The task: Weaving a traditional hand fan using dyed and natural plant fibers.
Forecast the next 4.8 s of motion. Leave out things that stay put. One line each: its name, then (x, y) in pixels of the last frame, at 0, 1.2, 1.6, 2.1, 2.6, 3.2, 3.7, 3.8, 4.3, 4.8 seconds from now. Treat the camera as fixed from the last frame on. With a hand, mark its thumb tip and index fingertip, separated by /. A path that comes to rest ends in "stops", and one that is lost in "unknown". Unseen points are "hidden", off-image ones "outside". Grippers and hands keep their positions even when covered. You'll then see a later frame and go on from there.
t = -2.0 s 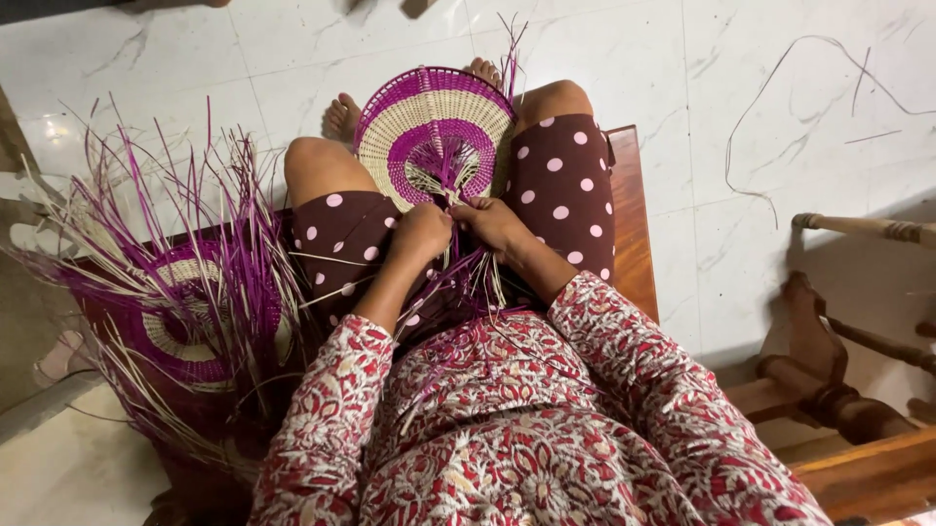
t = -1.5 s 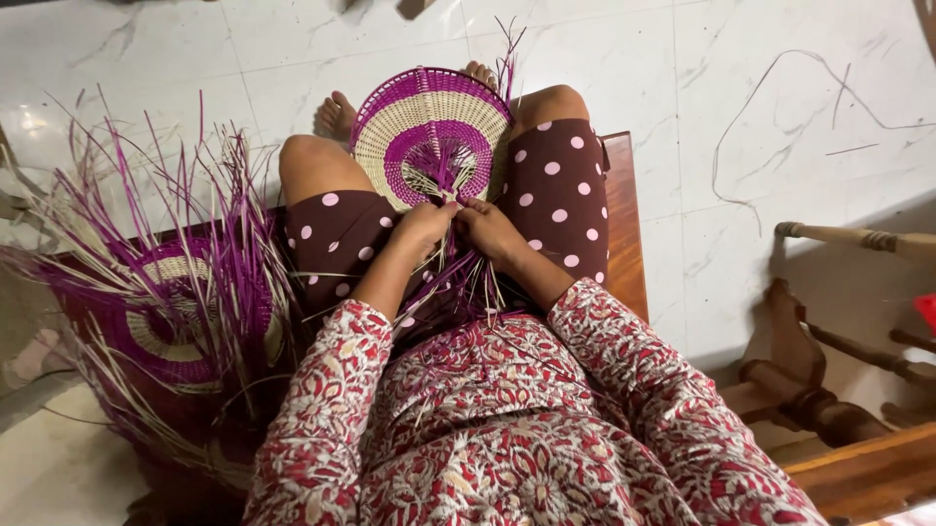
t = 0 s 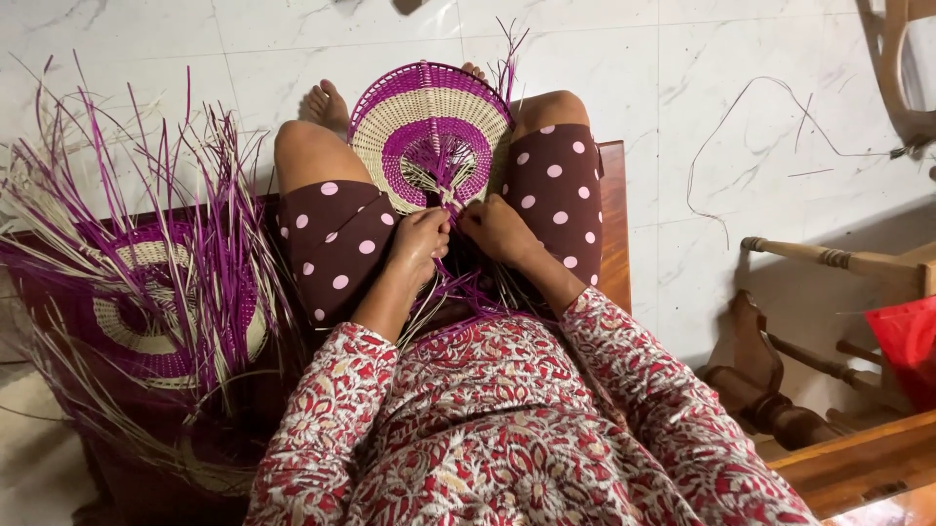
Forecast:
left hand: (449, 213)/(452, 217) (442, 212)/(453, 211) (447, 212)/(447, 217) (451, 201)/(447, 218) (446, 208)/(451, 209) (447, 193)/(449, 204) (452, 203)/(454, 214) (454, 200)/(455, 220) (444, 210)/(450, 214) (449, 201)/(453, 213)
right hand: (457, 223)/(463, 223) (452, 152)/(443, 169) (455, 190)/(448, 183) (461, 201)/(460, 205) (445, 185)/(450, 185) (442, 239)/(462, 230) (489, 158)/(459, 185) (496, 128)/(464, 182) (455, 228)/(464, 226) (462, 210)/(463, 192)

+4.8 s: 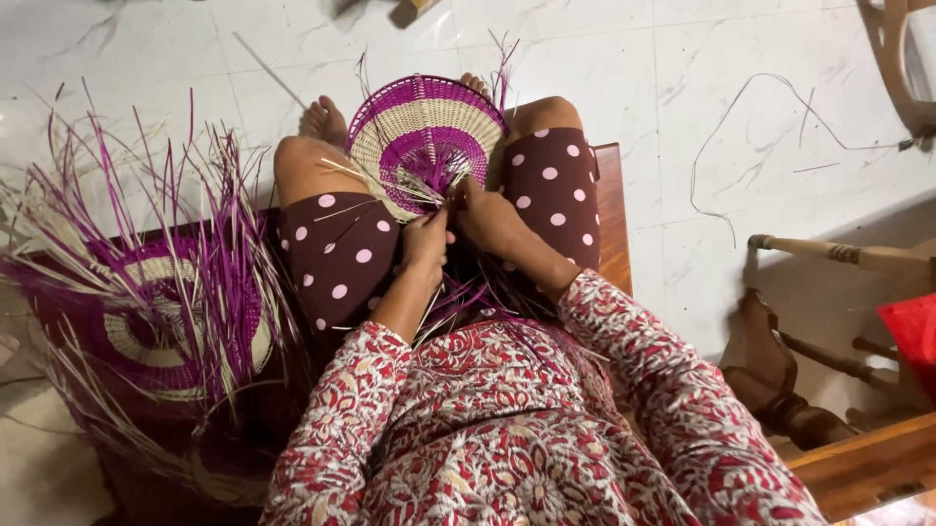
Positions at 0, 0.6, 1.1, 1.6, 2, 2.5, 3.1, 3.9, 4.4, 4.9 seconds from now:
left hand: (447, 206)/(451, 217) (448, 203)/(451, 219) (446, 208)/(446, 216) (449, 205)/(450, 214) (451, 202)/(453, 212) (446, 226)/(457, 219) (448, 221)/(447, 219) (442, 218)/(444, 223) (443, 227)/(446, 228) (439, 230)/(443, 228)
right hand: (459, 214)/(460, 197) (482, 203)/(484, 207) (478, 216)/(477, 212) (469, 216)/(463, 195) (488, 216)/(486, 219) (442, 211)/(436, 191) (497, 230)/(454, 222) (456, 218)/(456, 222) (450, 215)/(451, 231) (441, 216)/(445, 226)

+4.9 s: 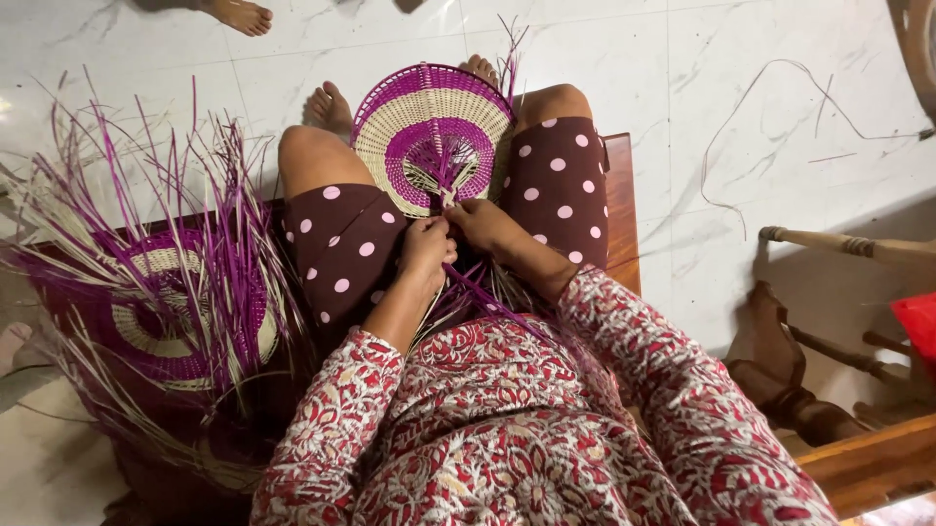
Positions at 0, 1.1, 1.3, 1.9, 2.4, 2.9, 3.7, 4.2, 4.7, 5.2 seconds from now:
left hand: (444, 222)/(449, 220) (450, 227)/(445, 228) (450, 200)/(444, 206) (436, 198)/(439, 201) (432, 207)/(435, 212) (479, 264)/(471, 258) (456, 224)/(435, 236) (446, 218)/(446, 226) (454, 210)/(455, 216) (451, 217)/(452, 218)
right hand: (447, 208)/(450, 218) (452, 214)/(450, 219) (450, 212)/(449, 219) (450, 205)/(450, 208) (446, 207)/(452, 215) (449, 219)/(451, 220) (451, 216)/(445, 215) (454, 213)/(450, 209) (458, 213)/(452, 198) (478, 237)/(475, 222)

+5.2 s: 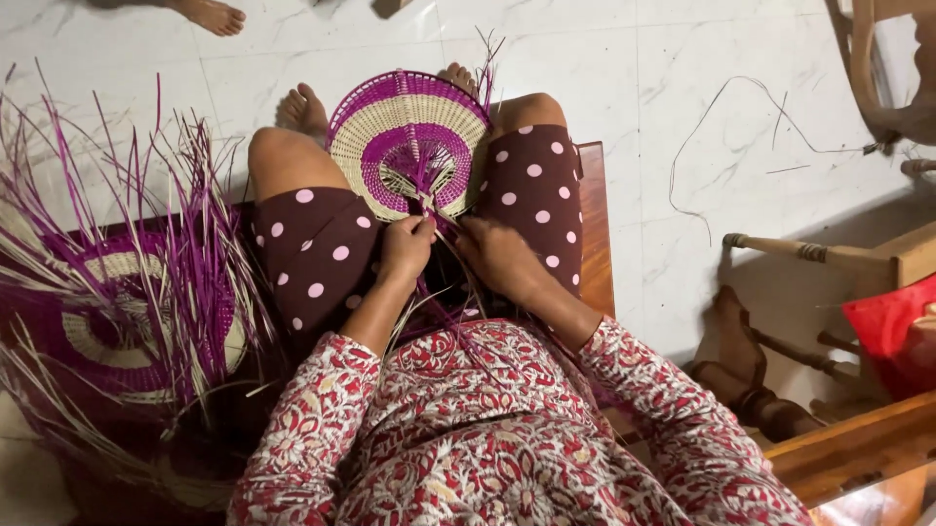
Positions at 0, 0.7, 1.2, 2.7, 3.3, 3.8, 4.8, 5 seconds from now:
left hand: (430, 222)/(430, 223) (428, 222)/(432, 220) (426, 224)/(426, 222) (435, 208)/(438, 226) (440, 203)/(442, 217) (432, 218)/(438, 222) (447, 219)/(441, 218) (432, 223)/(432, 210)
right hand: (457, 242)/(454, 227) (439, 226)/(449, 223) (420, 184)/(425, 190) (431, 146)/(418, 152) (423, 256)/(426, 256) (423, 234)/(428, 224) (445, 254)/(445, 262) (445, 220)/(445, 201)

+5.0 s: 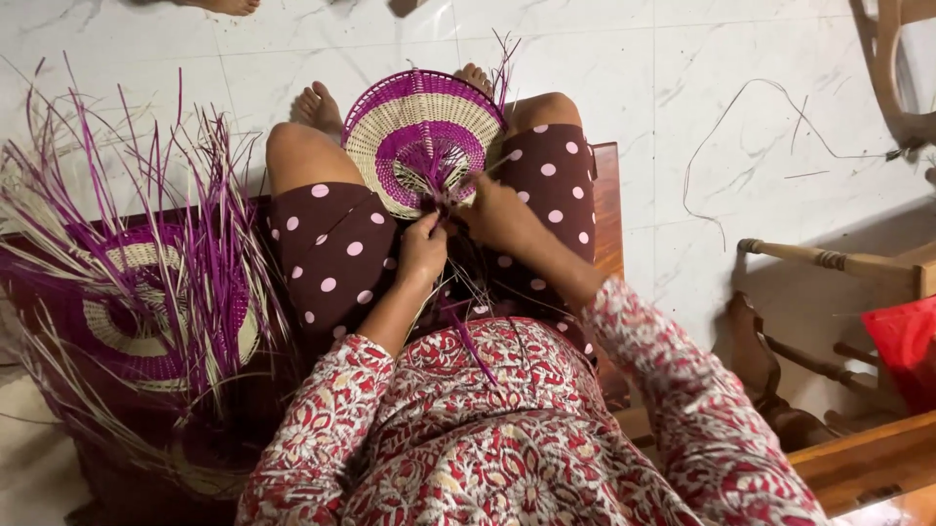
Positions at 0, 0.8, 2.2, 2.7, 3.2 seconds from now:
purple and cream woven hand fan: (424, 143) (424, 144) (423, 139) (423, 45) outside
left hand: (443, 224)/(443, 210) (445, 223)/(443, 222) (434, 210)/(437, 220) (440, 177)/(440, 180) (457, 162)/(459, 166)
right hand: (456, 221)/(457, 202) (453, 217)/(464, 216) (443, 209)/(443, 220) (448, 168)/(445, 177) (469, 150)/(470, 158)

